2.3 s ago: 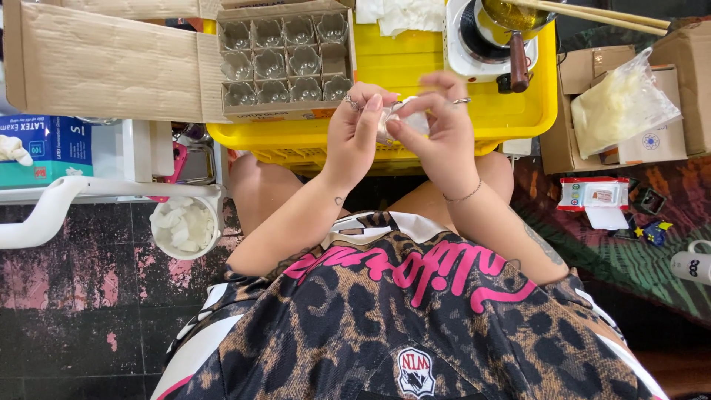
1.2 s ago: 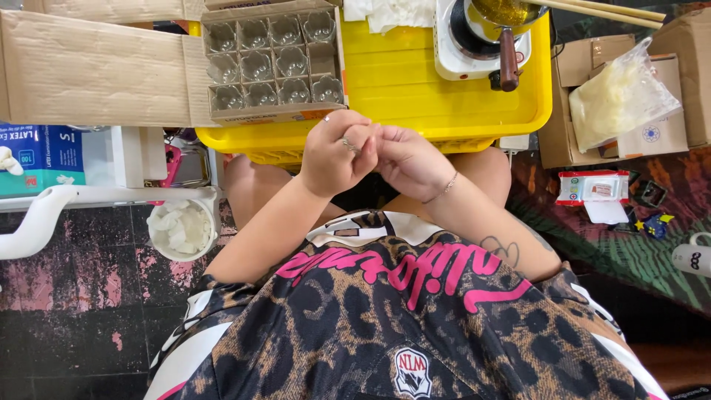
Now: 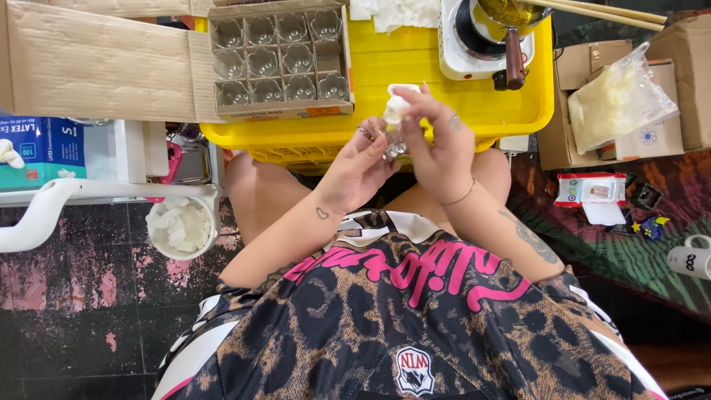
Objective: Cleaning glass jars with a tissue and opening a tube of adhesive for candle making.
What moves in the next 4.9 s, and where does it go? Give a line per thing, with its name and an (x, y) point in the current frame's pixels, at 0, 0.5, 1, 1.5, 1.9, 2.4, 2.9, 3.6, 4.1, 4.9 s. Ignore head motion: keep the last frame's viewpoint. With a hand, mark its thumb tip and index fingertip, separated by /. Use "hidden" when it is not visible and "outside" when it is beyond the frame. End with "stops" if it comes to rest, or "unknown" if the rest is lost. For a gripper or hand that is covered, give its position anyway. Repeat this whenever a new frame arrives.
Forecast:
crumpled white tissue: (401, 100) (406, 122) (413, 158) (441, 143) (446, 151) (444, 150) (445, 145) (410, 131) (393, 167) (402, 139)
small clear glass jar: (390, 139) (404, 140) (397, 151) (322, 52) (331, 57) hidden hidden (328, 58) stops
small clear glass jar: (332, 88) (332, 88) (332, 88) (332, 88) (332, 88) (340, 87) (341, 52) (395, 139) (388, 168) (385, 130)
left hand: (375, 137)/(388, 120) (405, 168)/(397, 157) (408, 170)/(405, 168) (337, 68)/(332, 65) (336, 73)/(330, 73) (338, 83)/(342, 78) (325, 33)/(319, 28) (409, 160)/(399, 117) (402, 179)/(408, 167) (389, 138)/(415, 120)
right hand: (404, 120)/(408, 114) (428, 111)/(407, 107) (422, 110)/(398, 136) (447, 110)/(437, 137) (449, 121)/(441, 145) (448, 122)/(440, 146) (449, 117)/(441, 137) (424, 133)/(427, 116) (414, 172)/(401, 172) (408, 138)/(406, 134)

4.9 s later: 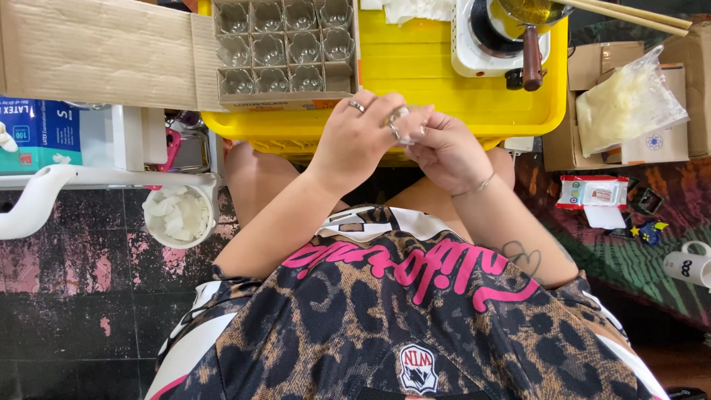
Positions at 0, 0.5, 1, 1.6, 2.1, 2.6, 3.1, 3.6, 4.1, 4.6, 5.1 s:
crumpled white tissue: (407, 133) (388, 130) (436, 104) (456, 108) (448, 116) (443, 117) (432, 119) (414, 118) (407, 114) (413, 114) (415, 107)
small clear glass jar: (400, 124) (386, 132) (363, 96) (337, 81) (339, 83) (354, 89) stops
small clear glass jar: (233, 50) (233, 50) (233, 50) (233, 50) (233, 50) (233, 50) (233, 50) (233, 50) (233, 50) (252, 62) (204, 35)
left hand: (394, 132)/(422, 114) (395, 137)/(404, 128) (384, 114)/(375, 70) (351, 98)/(341, 93) (368, 113)/(343, 96) (317, 118)/(311, 99) (310, 121)/(320, 108) (341, 139)/(342, 122) (347, 141)/(352, 124) (255, 71)/(234, 62) (198, 37)/(193, 49)
right hand: (413, 133)/(411, 129) (406, 143)/(391, 143) (444, 111)/(442, 101) (470, 112)/(468, 103) (461, 119)/(460, 110) (458, 119)/(455, 109) (447, 120)/(445, 113) (431, 119)/(428, 110) (421, 113)/(417, 109) (426, 115)/(423, 106) (429, 107)/(426, 96)

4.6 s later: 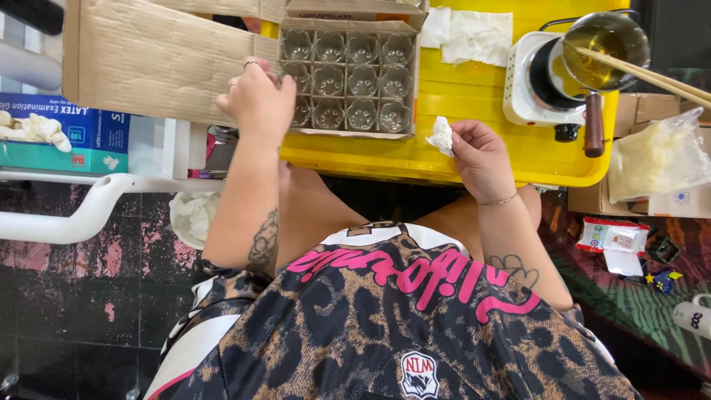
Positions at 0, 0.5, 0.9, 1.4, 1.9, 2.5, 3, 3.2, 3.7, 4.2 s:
crumpled white tissue: (441, 136) (444, 129) (435, 131) (434, 141) (445, 165) (435, 157) (417, 166) (422, 146) (456, 128) (450, 129)
small clear glass jar: (295, 78) (250, 47) (318, 85) (446, 160) (453, 169) (472, 162) (418, 167) (405, 147) (269, 68) (281, 73)
left hand: (288, 79)/(268, 69) (237, 43)/(231, 54) (298, 55)/(321, 54) (423, 174)/(430, 135) (422, 147)/(434, 154) (458, 171)/(456, 142) (423, 138)/(424, 159) (392, 121)/(408, 135) (293, 79)/(277, 67) (298, 79)/(285, 77)
right hand: (453, 138)/(451, 129) (457, 130)/(456, 119) (450, 130)/(449, 119) (446, 148)/(450, 136) (459, 176)/(452, 174) (441, 161)/(436, 157) (441, 168)/(427, 172) (438, 164)/(430, 165) (470, 139)/(471, 129) (465, 138)/(462, 129)

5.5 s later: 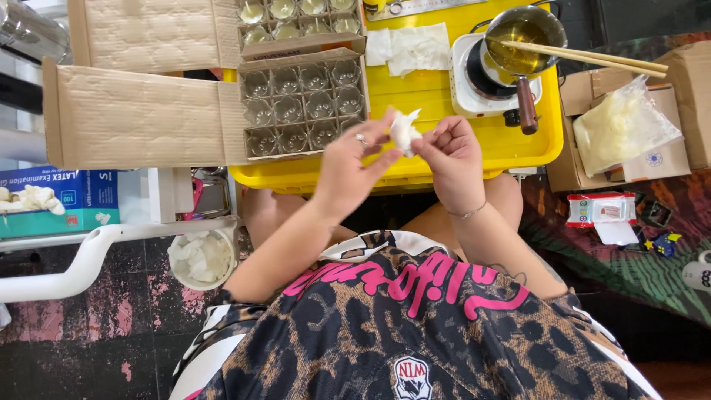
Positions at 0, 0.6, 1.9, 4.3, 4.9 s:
crumpled white tissue: (404, 131) (393, 70) (475, 13) stops
left hand: (397, 151)/(393, 115) (384, 70)/(392, 50) (446, 74)/(434, 53) (434, 115)/(424, 99) (473, 56)/(483, 45)
right hand: (422, 142)/(438, 130) (434, 171)/(438, 165) (632, 175)/(618, 173) unknown

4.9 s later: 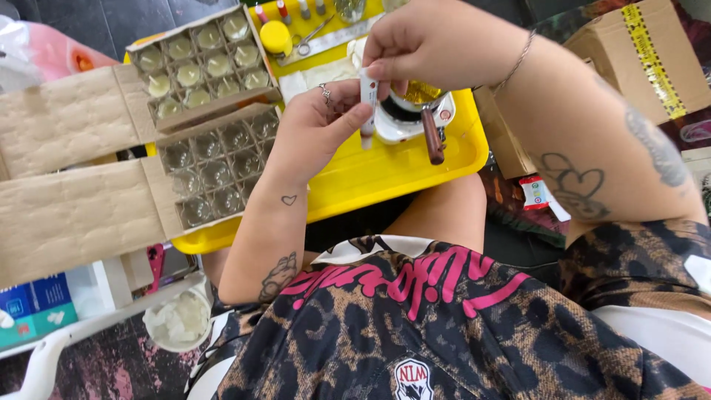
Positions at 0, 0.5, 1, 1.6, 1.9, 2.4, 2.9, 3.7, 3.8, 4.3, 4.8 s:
white adhesive tube: (368, 102) (306, 110) (303, 144) (304, 151) (304, 154) (292, 155) (296, 156) (300, 155) (298, 158) (302, 176) (306, 177)
small white tube cap: (367, 142) (351, 126) (346, 146) (347, 147) (347, 150) (357, 158) (350, 166) (350, 164) (356, 162) (357, 157) (358, 165)
left hand: (362, 104)/(372, 87) (298, 120)/(294, 100) (302, 151)/(289, 135) (297, 150)/(288, 149) (296, 151)/(287, 154) (275, 149)/(280, 149) (274, 151)/(286, 143) (274, 153)/(291, 148) (277, 156)/(289, 151) (300, 180)/(288, 167) (309, 179)/(289, 164)
right hand: (372, 70)/(372, 73) (386, 120)/(378, 112) (357, 133)/(349, 164) (350, 147)/(345, 154) (343, 154)/(350, 152) (357, 162)/(361, 153) (359, 166)/(355, 165) (361, 158)/(340, 131) (371, 152)/(347, 136) (371, 155)/(358, 146) (366, 167)/(361, 156)

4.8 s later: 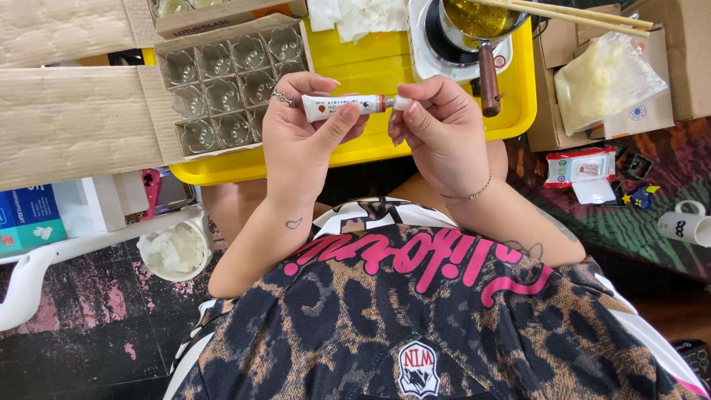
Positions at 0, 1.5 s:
small white tube cap: (402, 103) (390, 124)
left hand: (348, 108)/(328, 88) (356, 111)/(331, 74)
right hand: (412, 106)/(407, 94) (397, 133)/(398, 122)

